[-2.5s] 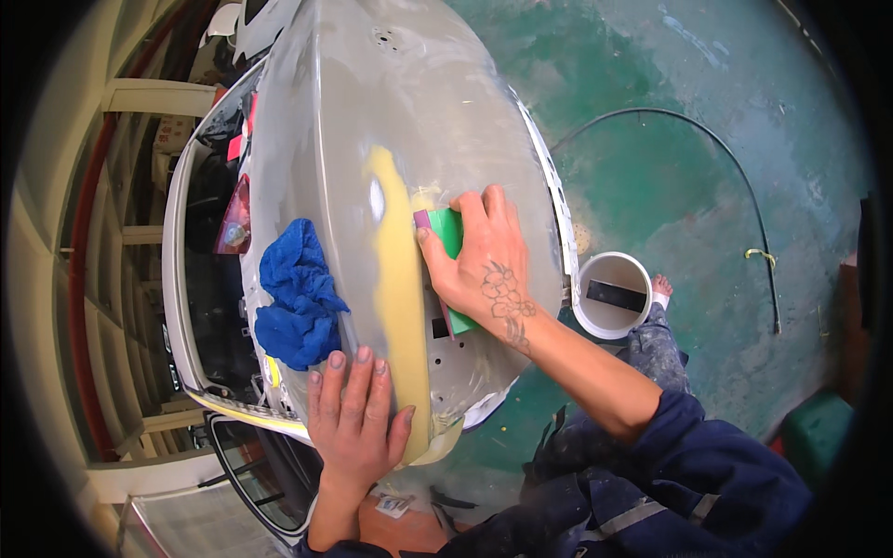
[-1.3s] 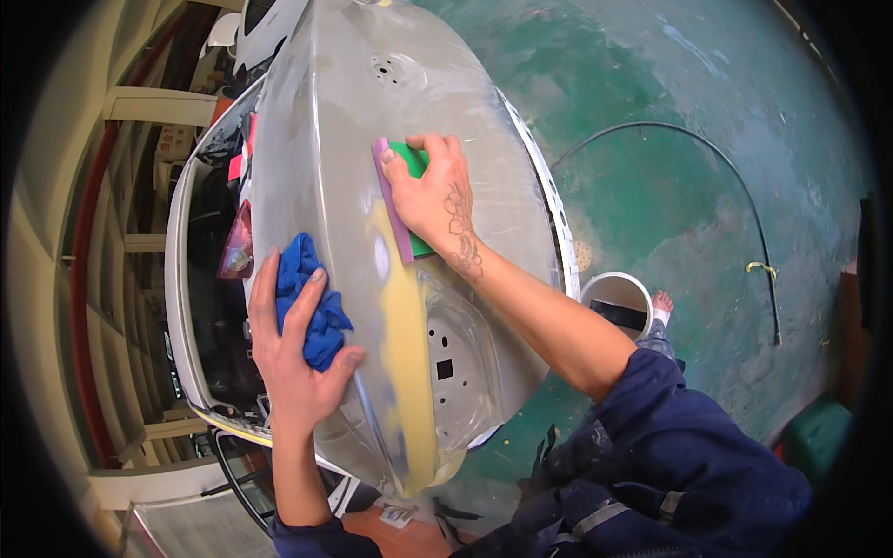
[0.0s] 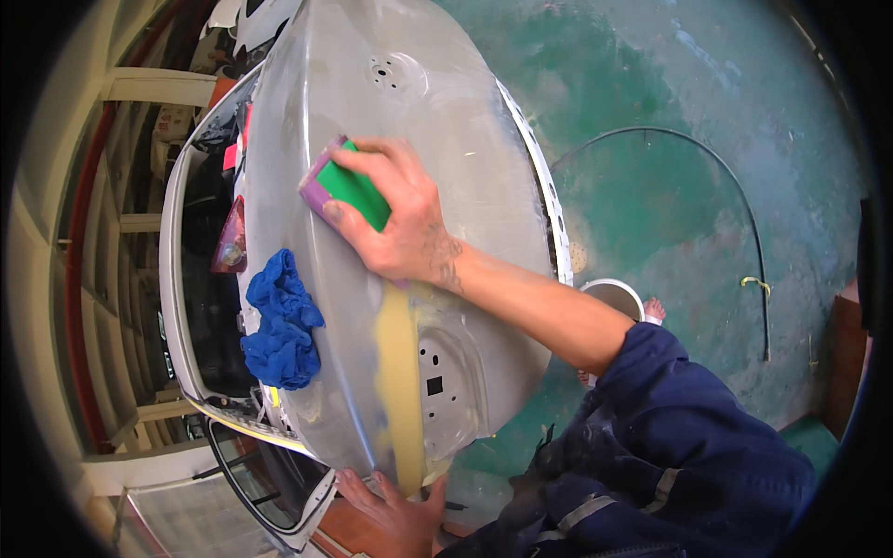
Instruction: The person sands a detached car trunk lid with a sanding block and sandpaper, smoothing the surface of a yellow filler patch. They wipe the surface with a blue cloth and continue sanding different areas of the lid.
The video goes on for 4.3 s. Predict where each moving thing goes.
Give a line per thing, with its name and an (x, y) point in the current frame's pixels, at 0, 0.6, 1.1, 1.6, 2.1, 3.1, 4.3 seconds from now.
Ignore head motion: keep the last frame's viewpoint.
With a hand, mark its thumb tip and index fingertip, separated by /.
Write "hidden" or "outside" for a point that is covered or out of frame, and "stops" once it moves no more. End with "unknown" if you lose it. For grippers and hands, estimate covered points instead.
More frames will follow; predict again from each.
green and black sanding block: (354, 191) (351, 219) (384, 96) (469, 284) (522, 408) (464, 473) (441, 399)
purple sandpaper sheet: (321, 188) (311, 217) (365, 128) (579, 292) (530, 429) (444, 461) (421, 382)
gray trunk lid with yellow filler: (405, 230) (401, 243) (405, 253) (398, 265) (409, 264) (421, 302) hidden
left hand: (441, 476)/(373, 471) (440, 473)/(386, 467) (430, 480)/(378, 464) (399, 389)/(407, 342) (415, 497)/(406, 459) (396, 518)/(396, 502) unknown
right hand: (338, 214)/(348, 161) (331, 235)/(338, 175) (362, 100)/(390, 73) (585, 266)/(588, 238) (523, 425)/(524, 378) (464, 500)/(462, 443) (443, 437)/(444, 391)

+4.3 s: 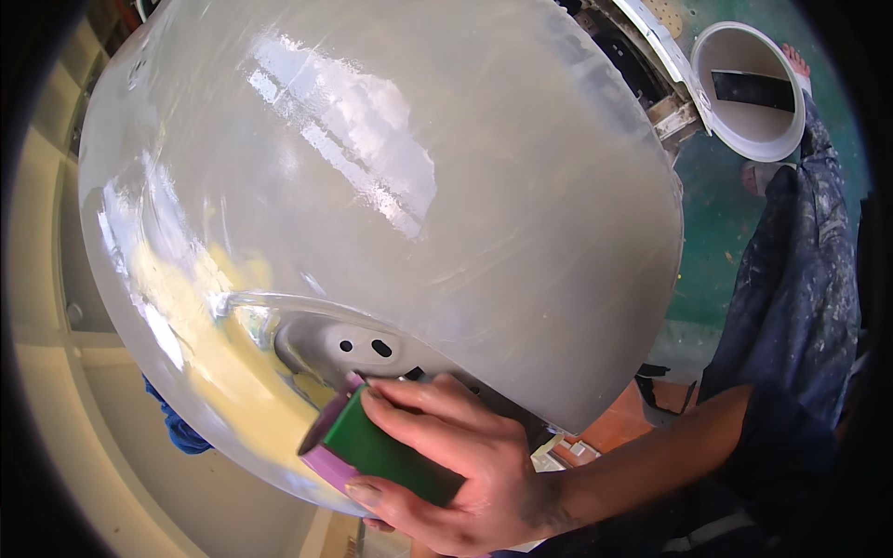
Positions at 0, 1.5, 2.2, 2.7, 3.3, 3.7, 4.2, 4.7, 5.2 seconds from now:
blue cloth: (179, 425) (179, 425) (179, 425) (179, 425) (263, 485) (357, 524) (356, 521) (376, 528) (386, 530)
green and black sanding block: (388, 449) (505, 400) (704, 241) (774, 139) stops
purple sandpaper sheet: (329, 441) (523, 501) (767, 85) (737, 73) (530, 466) (523, 484) (519, 505) (515, 516) (517, 515)
gray trunk lid with yellow filler: hidden hidden (348, 218) (395, 260) stops
right hand: (382, 517)/(387, 438) (560, 474)/(477, 381) (767, 81)/(764, 38) (746, 106)/(738, 65) (528, 495)/(485, 461) (501, 526)/(474, 490) (503, 550)/(478, 508) (502, 548)/(479, 510) (514, 548)/(486, 516)

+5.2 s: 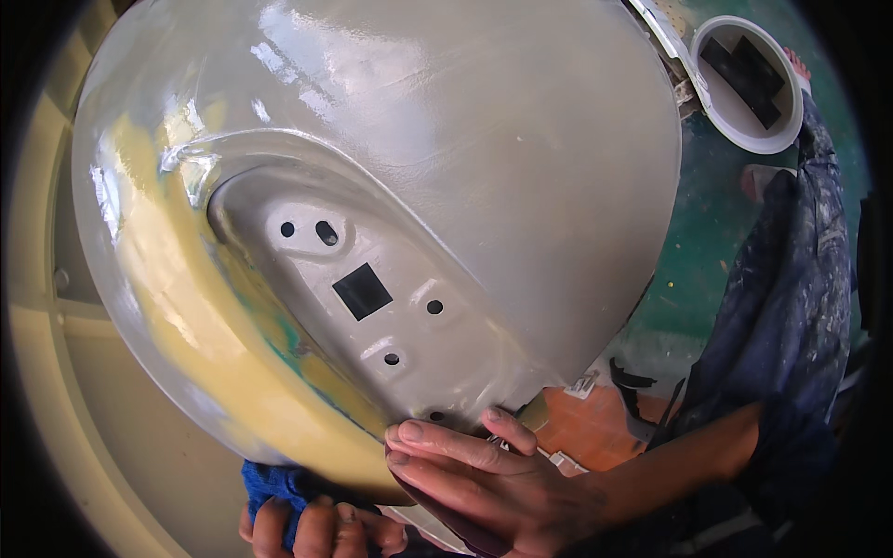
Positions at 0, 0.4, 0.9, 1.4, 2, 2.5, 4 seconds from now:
blue cloth: (283, 492) (281, 489) (277, 481) (276, 483) (261, 468) (268, 475) (314, 455)
purple sandpaper sheet: (453, 505) (458, 507) (451, 503) (450, 505) (505, 480) (441, 505) (457, 492)
left hand: (398, 551)/(337, 525) (396, 544)/(338, 518) (373, 529)/(327, 511) (372, 528)/(325, 507) (338, 510)/(324, 503) (345, 506)/(330, 498) (391, 473)/(374, 476)
right hand: (445, 551)/(411, 500) (439, 545)/(406, 489) (439, 550)/(405, 486) (435, 547)/(402, 487) (478, 539)/(462, 443) outside/(398, 468) (439, 533)/(413, 475)

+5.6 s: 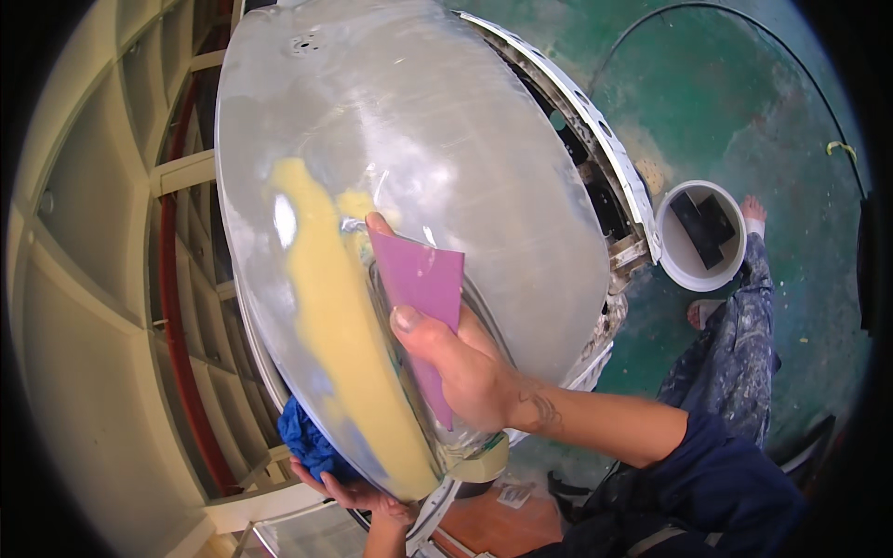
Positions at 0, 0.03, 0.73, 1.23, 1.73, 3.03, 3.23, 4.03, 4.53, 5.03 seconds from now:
blue cloth: (313, 444) (312, 445) (328, 443) (333, 462) (306, 427) stops
purple sandpaper sheet: (423, 300) (441, 319) (440, 476) (304, 305) (459, 487) (678, 402) (619, 494) (738, 368) (673, 319) (325, 203)
gray trunk lid with yellow filler: (405, 209) (405, 209) (405, 224) (414, 237) (413, 218) stops
left hand: (399, 510)/(313, 475) (400, 511)/(313, 476) (364, 488)/(287, 437) (362, 503)/(301, 455) (334, 464)/(264, 410) (506, 515)/(488, 473) (545, 534)/(543, 476) (702, 392)/(705, 359) (683, 378)/(659, 326) (556, 352)/(567, 334)
right hand: (376, 340)/(373, 264) (393, 361)/(384, 296) (435, 508)/(407, 455) (273, 353)/(260, 256) (465, 523)/(430, 474) (678, 421)/(672, 397) (628, 489)/(612, 470) (749, 366)/(716, 260) (732, 312)/(602, 276) (364, 188)/(353, 245)

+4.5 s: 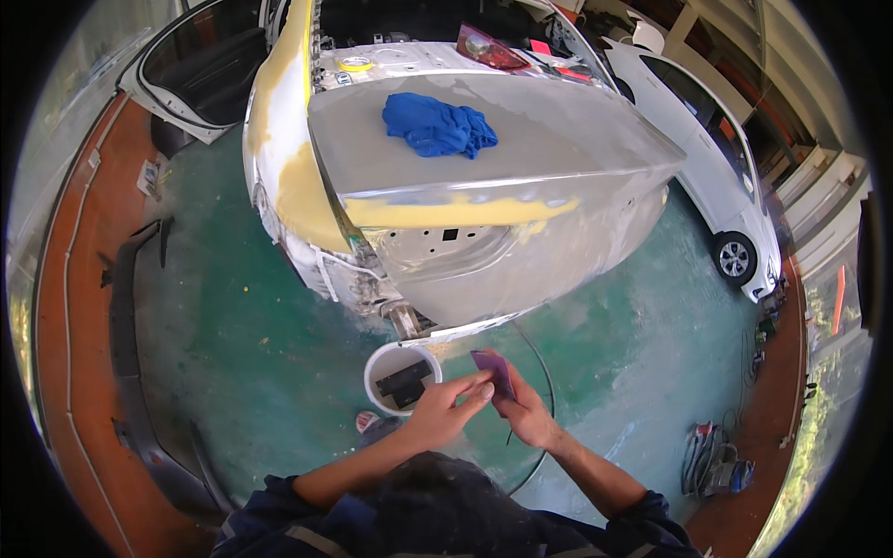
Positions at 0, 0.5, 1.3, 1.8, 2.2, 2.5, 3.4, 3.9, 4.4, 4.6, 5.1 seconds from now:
purple sandpaper sheet: (494, 377) (561, 208) (472, 189) (424, 193) (421, 192) (382, 192) (425, 188) (562, 171) (592, 197) (546, 207) (565, 229)
left hand: (485, 386)/(482, 370) (417, 297)/(417, 300) (417, 282)/(414, 301) (419, 284)/(417, 303) (424, 285)/(421, 302) (426, 284)/(422, 302) (420, 289)/(419, 307) (413, 289)/(414, 311) (399, 290)/(402, 303) (398, 290)/(401, 295) (394, 292)/(403, 308)
right hand: (498, 400)/(503, 345) (554, 227)/(531, 208) (488, 219)/(440, 210) (446, 221)/(395, 213) (433, 222)/(383, 214) (409, 222)/(356, 214) (432, 218)/(383, 200) (562, 199)/(527, 192) (580, 217)/(553, 208) (550, 234)/(520, 223) (559, 253)/(534, 240)

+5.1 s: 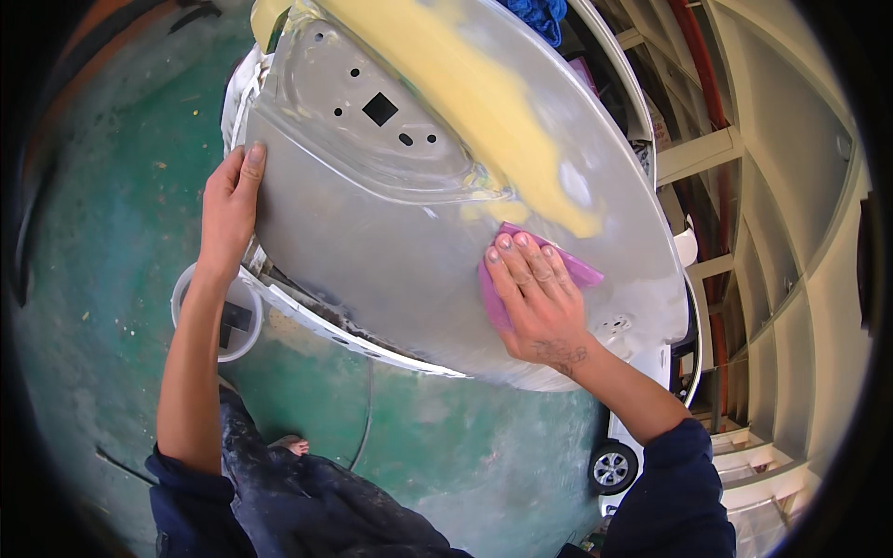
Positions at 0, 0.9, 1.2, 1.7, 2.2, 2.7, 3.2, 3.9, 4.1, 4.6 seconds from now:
purple sandpaper sheet: (533, 273) (487, 278) (483, 280) (490, 232) (522, 248) (494, 260) (488, 245) (498, 212) (505, 212) (510, 206)
gray trunk lid with yellow filler: (467, 188) (466, 191) (464, 193) (471, 193) (473, 194) (466, 193) (455, 181) (440, 169) (426, 166) (422, 162)
left hand: (259, 144)/(251, 186) (258, 145)/(249, 188) (258, 148)/(247, 193) (252, 143)/(252, 185) (253, 140)/(252, 181) (255, 145)/(248, 189) (260, 170)/(270, 185) (270, 163)/(269, 186) (272, 160)/(257, 192) (277, 157)/(258, 192)
right hand: (495, 304)/(483, 248) (447, 319)/(434, 253) (442, 323)/(423, 257) (458, 281)/(450, 210) (488, 286)/(481, 223) (446, 294)/(460, 216) (441, 281)/(446, 205) (478, 271)/(462, 183) (489, 275)/(459, 186) (499, 257)/(462, 174)

